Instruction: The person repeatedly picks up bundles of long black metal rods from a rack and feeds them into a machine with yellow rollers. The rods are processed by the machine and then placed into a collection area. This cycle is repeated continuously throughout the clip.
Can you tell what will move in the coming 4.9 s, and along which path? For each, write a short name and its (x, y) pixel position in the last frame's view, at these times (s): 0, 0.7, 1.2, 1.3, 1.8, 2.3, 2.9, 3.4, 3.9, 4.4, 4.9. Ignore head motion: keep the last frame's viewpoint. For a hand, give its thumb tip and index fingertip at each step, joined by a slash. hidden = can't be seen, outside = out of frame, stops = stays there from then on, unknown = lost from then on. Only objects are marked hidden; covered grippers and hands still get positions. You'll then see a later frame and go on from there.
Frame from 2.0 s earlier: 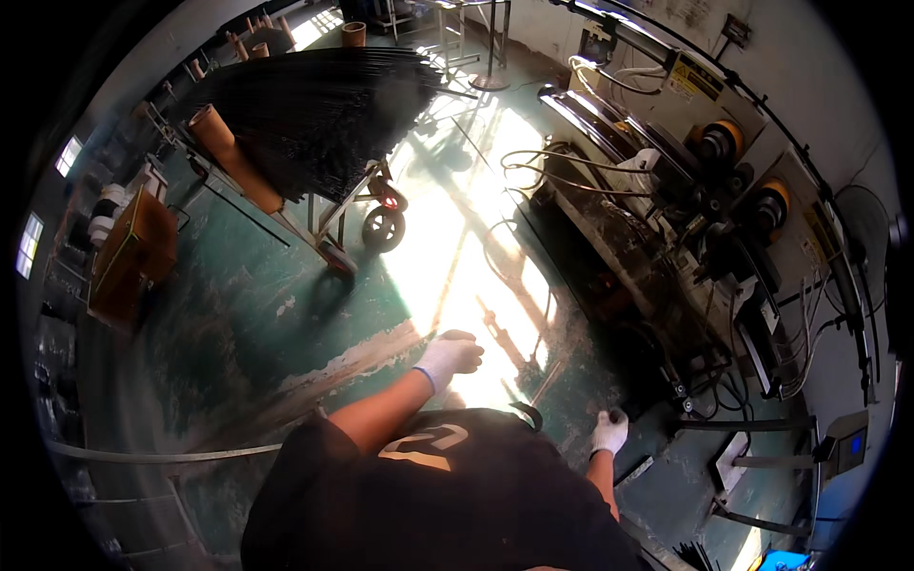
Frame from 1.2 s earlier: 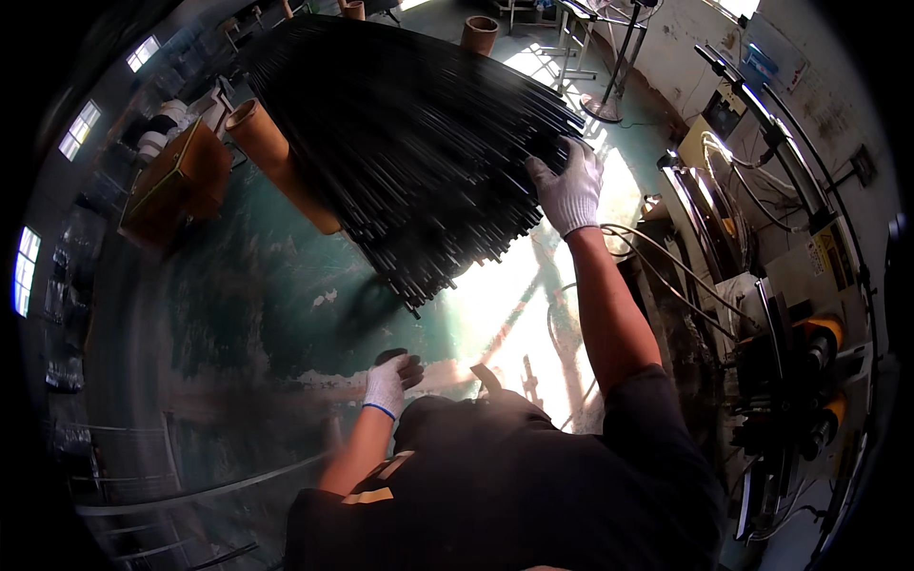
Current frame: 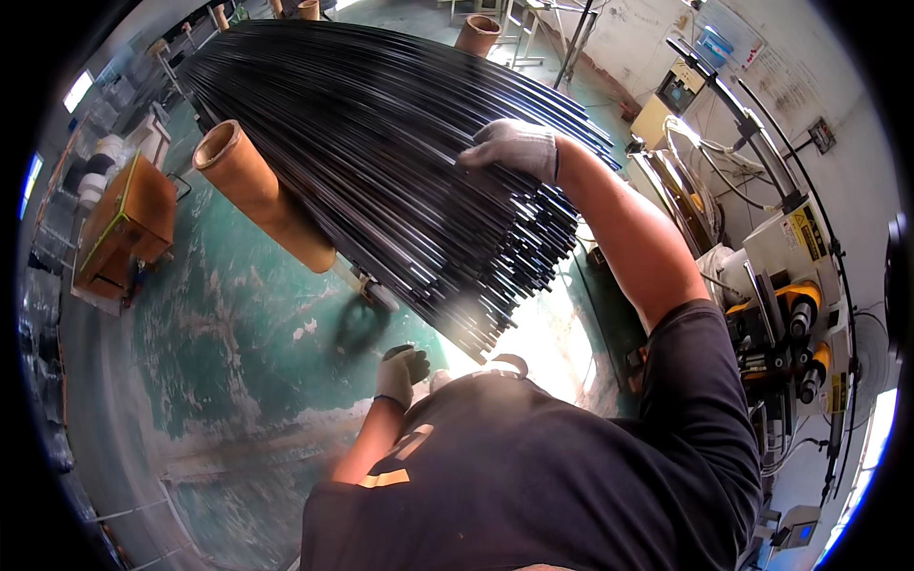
bundle of black metal rods: (364, 103) (486, 249) (707, 440) (719, 457) (721, 411) (754, 356) (768, 355) (776, 350) (777, 348) (767, 353) (795, 334)
left hand: (411, 352)/(412, 347) (472, 370)/(475, 363) (621, 341)/(617, 310) (626, 339)/(630, 326) (753, 298)/(758, 300) (760, 265)/(763, 271) (741, 196)/(742, 202) (733, 220)/(731, 223) (716, 192)/(719, 197) (723, 210)/(727, 215) (734, 221)/(734, 224)
right hand: (459, 156)/(473, 176) (689, 412)/(698, 411) (733, 470)/(735, 479) (730, 479)/(731, 487) (727, 486)/(732, 484) (763, 399)/(763, 397) (784, 401)/(780, 401) (776, 371)/(778, 370) (775, 374)/(772, 370) (771, 393)/(764, 390) (739, 396)/(731, 396)

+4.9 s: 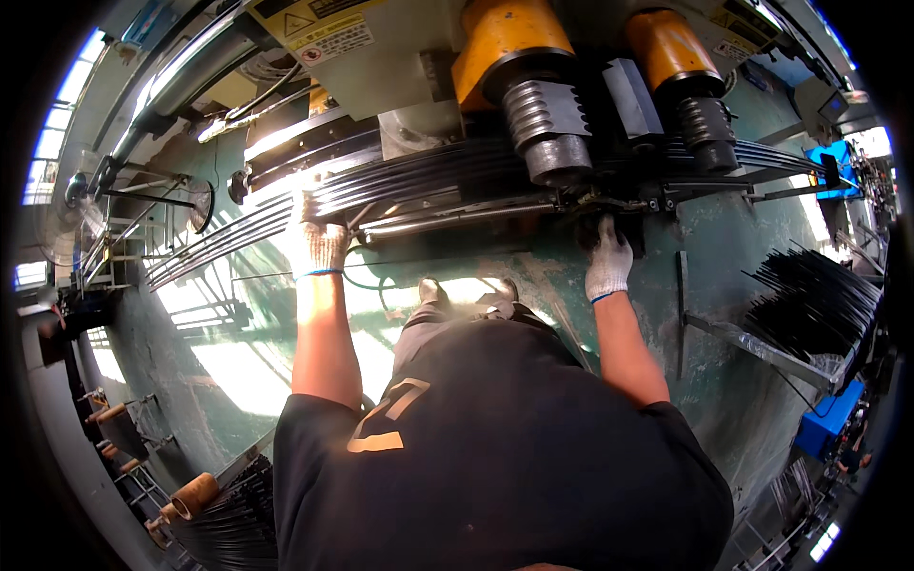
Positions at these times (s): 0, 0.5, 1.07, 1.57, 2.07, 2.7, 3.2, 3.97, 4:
bundle of black metal rods: (571, 160) (278, 216) (153, 267) (150, 276) (213, 243) (363, 171) (590, 137) stops
left hand: (298, 188)/(307, 177) (184, 255)/(196, 241) (161, 268)/(159, 265) (162, 274)/(159, 266) (157, 277)/(159, 264) (163, 297)/(176, 280) (330, 253)/(343, 249) (355, 252)/(356, 245) (357, 258)/(356, 247)
right hand: (611, 219)/(605, 216) (567, 274)/(560, 276) (544, 296)/(540, 306) (534, 300)/(533, 312) (522, 300)/(521, 311) (517, 276)/(515, 285) (548, 242)/(558, 242) (543, 347)/(549, 353) (544, 347)/(549, 351)

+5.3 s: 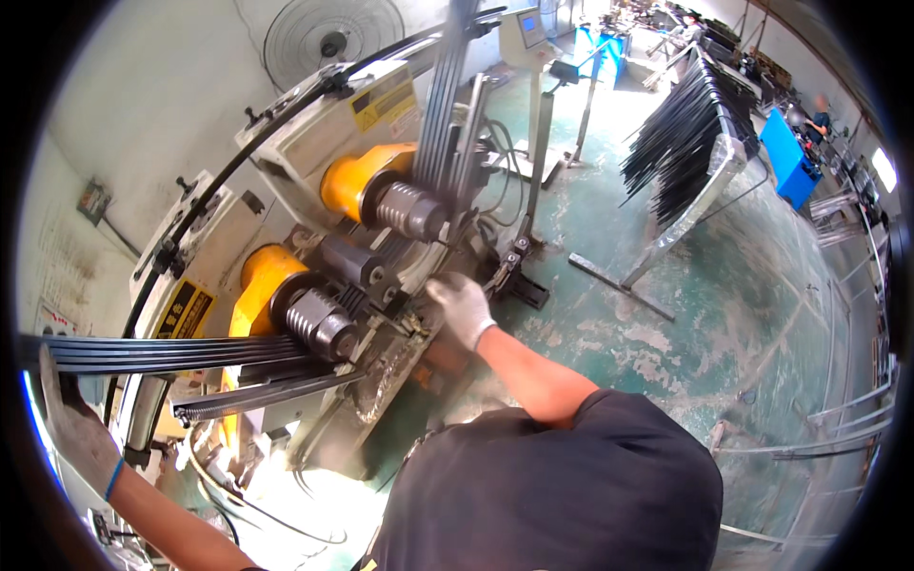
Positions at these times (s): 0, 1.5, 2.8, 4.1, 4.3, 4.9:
bundle of black metal rods: (383, 278) (364, 285) (376, 296) (434, 324) (592, 295) (746, 195)
left hand: (52, 373)/(44, 345) (144, 168)/(137, 152) (150, 261)/(151, 242) unknown
right hand: (431, 286)/(437, 279) (378, 240)/(381, 232) (384, 261)/(384, 256) (448, 277)/(447, 274) (569, 266)/(567, 269) (753, 163)/(755, 162)

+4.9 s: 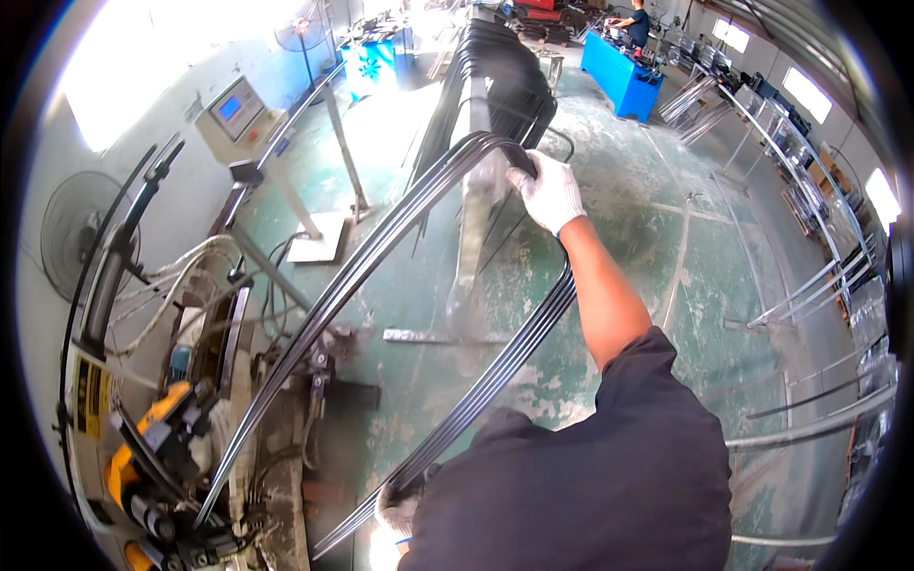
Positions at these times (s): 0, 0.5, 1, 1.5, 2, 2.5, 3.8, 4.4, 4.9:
bundle of black metal rods: (543, 193) (494, 112) hidden hidden hidden hidden hidden hidden hidden
left hand: (383, 489)/(388, 475) (402, 426)/(395, 417) (452, 516)/(444, 514) outside outside outside outside outside outside
right hand: (511, 172)/(518, 164) (498, 102)/(499, 100) (495, 336)/(494, 326) outside unknown

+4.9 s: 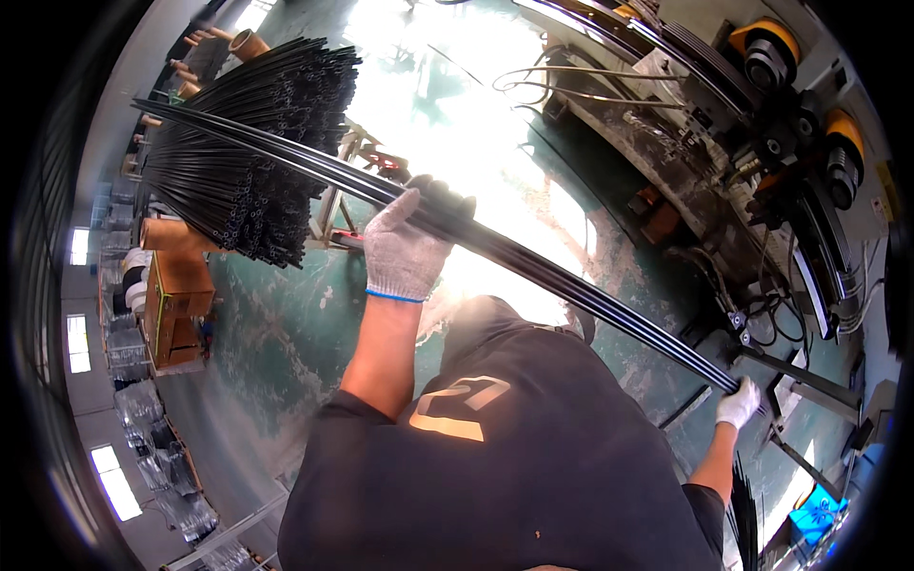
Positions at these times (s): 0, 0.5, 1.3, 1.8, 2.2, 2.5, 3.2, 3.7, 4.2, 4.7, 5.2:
bundle of black metal rods: (478, 238) (625, 201) (716, 111) (754, 129) (768, 127) (762, 125) (725, 49) (697, 63) outside outside outside
left hand: (415, 191)/(427, 178) (541, 71)/(566, 77) outside outside/(612, 1) outside outside outside outside outside outside outside
right hand: (733, 389)/(738, 382) (740, 326)/(739, 307) (801, 192)/(796, 193) (790, 160)/(788, 158) (792, 174)/(787, 162) (783, 177)/(778, 175) (717, 206)/(712, 210) (683, 146)/(678, 150) (653, 183)/(649, 194) (642, 199)/(639, 203) (647, 179)/(642, 191)

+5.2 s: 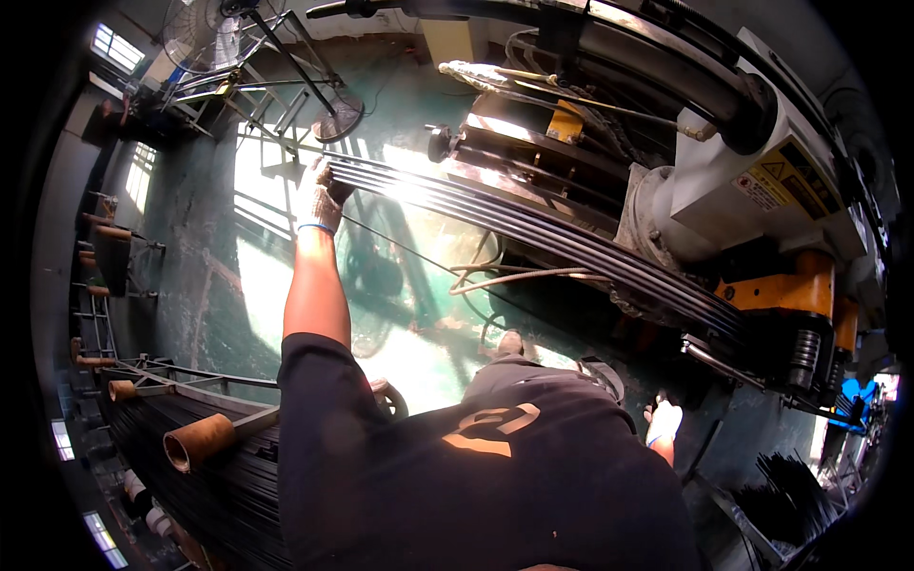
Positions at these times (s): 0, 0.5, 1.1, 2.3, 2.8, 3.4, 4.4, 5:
bundle of black metal rods: (700, 304) (726, 316) (761, 350) (808, 366) (808, 366) (803, 365) (768, 318) (770, 305)
left hand: (325, 159)/(330, 151) (327, 168)/(330, 159) (312, 158)/(319, 148) (560, 283)/(556, 273) (559, 260)/(559, 259) (557, 211)/(569, 200) unknown
right hand: (660, 393)/(657, 402) (651, 407)/(649, 416) (639, 405)/(637, 413) (685, 402)/(679, 405) (627, 455)/(621, 459) (675, 440)/(669, 442) (812, 342)/(810, 334) (809, 340)/(810, 335)

